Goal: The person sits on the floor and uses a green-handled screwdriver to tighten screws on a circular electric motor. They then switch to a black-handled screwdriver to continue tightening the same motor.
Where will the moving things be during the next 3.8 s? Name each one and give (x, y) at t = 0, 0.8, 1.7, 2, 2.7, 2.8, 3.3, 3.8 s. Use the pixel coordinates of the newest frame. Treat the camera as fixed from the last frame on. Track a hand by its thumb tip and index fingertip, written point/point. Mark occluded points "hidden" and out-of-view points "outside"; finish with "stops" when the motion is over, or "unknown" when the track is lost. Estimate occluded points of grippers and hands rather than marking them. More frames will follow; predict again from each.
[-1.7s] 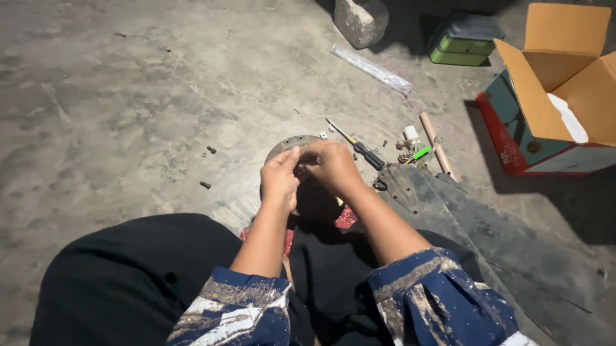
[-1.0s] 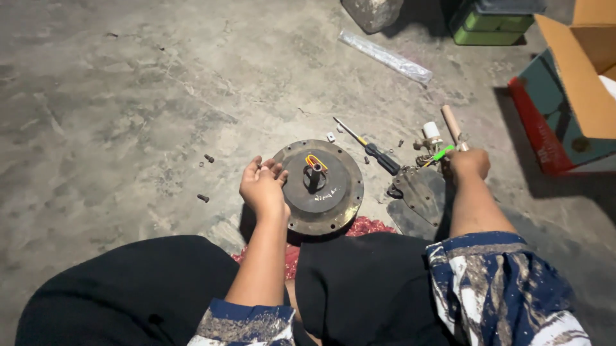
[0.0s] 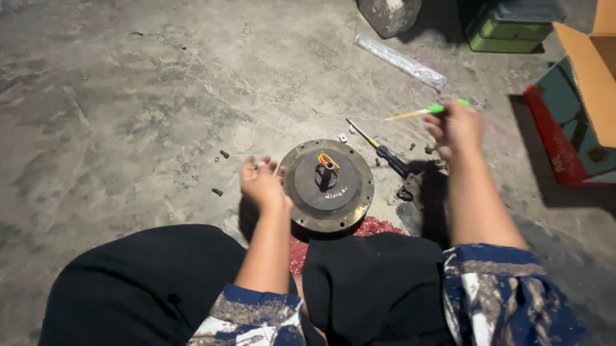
green-handled screwdriver: (428, 111) (301, 163) (276, 173) (274, 173) (268, 174) (267, 179) (277, 163) (266, 180)
left hand: (262, 163)/(253, 154) (253, 173)/(262, 172) (271, 180)/(275, 182) (275, 182)/(277, 180) (275, 182)/(271, 185) (279, 184)/(267, 191) (266, 193)/(271, 201) (267, 191)/(268, 195)
right hand: (448, 104)/(442, 105) (308, 161)/(308, 154) (280, 170)/(281, 161) (277, 176)/(281, 165) (274, 175)/(270, 165) (277, 188)/(278, 174) (274, 163)/(280, 151) (268, 183)/(270, 177)

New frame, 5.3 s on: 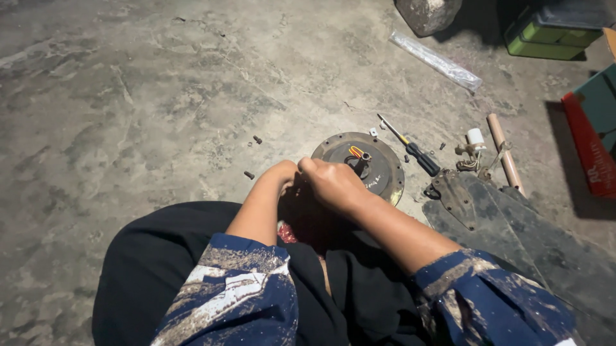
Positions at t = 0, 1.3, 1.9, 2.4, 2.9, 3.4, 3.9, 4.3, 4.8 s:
green-handled screwdriver: (302, 171) (314, 149) (315, 169) (323, 174) (326, 168) (321, 174) (318, 170) (319, 170) (324, 173)
left hand: (304, 180)/(302, 185) (297, 171)/(303, 178) (303, 169)/(309, 174) (314, 160)/(305, 169) (307, 164)/(305, 170) (308, 166)/(305, 171) (308, 164)/(301, 170) (309, 163)/(301, 172) (314, 178)/(310, 186)
right hand: (311, 177)/(309, 170) (307, 148)/(317, 141) (312, 175)/(318, 163) (319, 180)/(324, 168) (322, 172)/(323, 161) (318, 178)/(316, 166) (314, 174)/(314, 162) (317, 177)/(318, 173) (318, 181)/(322, 172)

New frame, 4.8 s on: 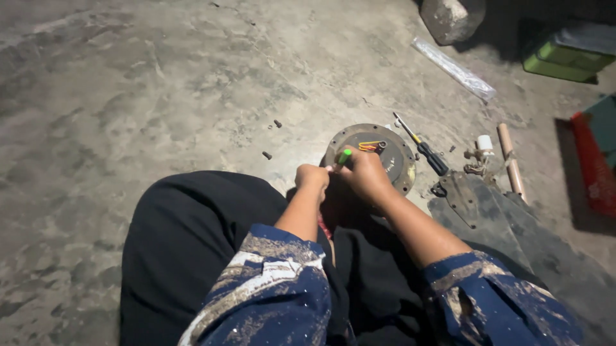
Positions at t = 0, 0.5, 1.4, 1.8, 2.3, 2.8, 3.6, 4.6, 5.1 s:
green-handled screwdriver: (341, 162) (377, 130) hidden hidden (420, 188) stops
left hand: (328, 169)/(324, 177) (332, 170)/(324, 178) (332, 170)/(327, 177) (323, 158)/(321, 167) (324, 147)/(334, 162) (327, 170)/(329, 173) (326, 171)/(327, 175) stops
right hand: (335, 168)/(340, 161) (372, 132)/(374, 133) (383, 141)/(392, 139) (379, 146)/(383, 142) (335, 170)/(334, 161) (343, 178)/(340, 174) (338, 179)/(333, 177) (341, 176)/(336, 176) (341, 175)/(340, 173)

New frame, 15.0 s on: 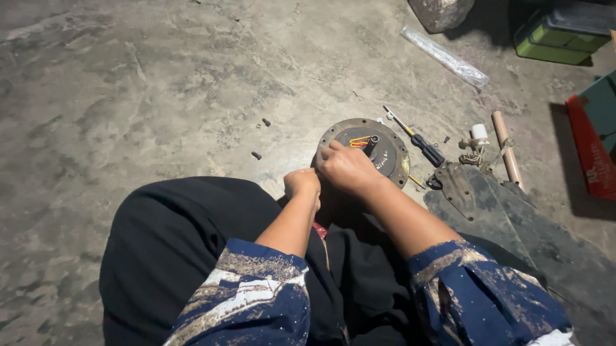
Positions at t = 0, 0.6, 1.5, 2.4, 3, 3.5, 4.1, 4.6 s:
black-handled screwdriver: (415, 137) (415, 137) (415, 137) (415, 137) (415, 137) (413, 138) (420, 119) (451, 103)
left hand: (311, 170)/(315, 169) (310, 171)/(313, 170) (310, 172)/(315, 168) (309, 168)/(313, 170) (314, 169)/(315, 173) (321, 176)/(315, 174) (314, 174)/(315, 180) (330, 194)/(331, 199)
right hand: (329, 171)/(329, 168) (326, 174)/(324, 174) (327, 173)/(325, 169) (326, 172)/(328, 173) (328, 172)/(331, 169) (442, 161)/(445, 154) (436, 136)/(445, 133) (483, 109)/(477, 113)

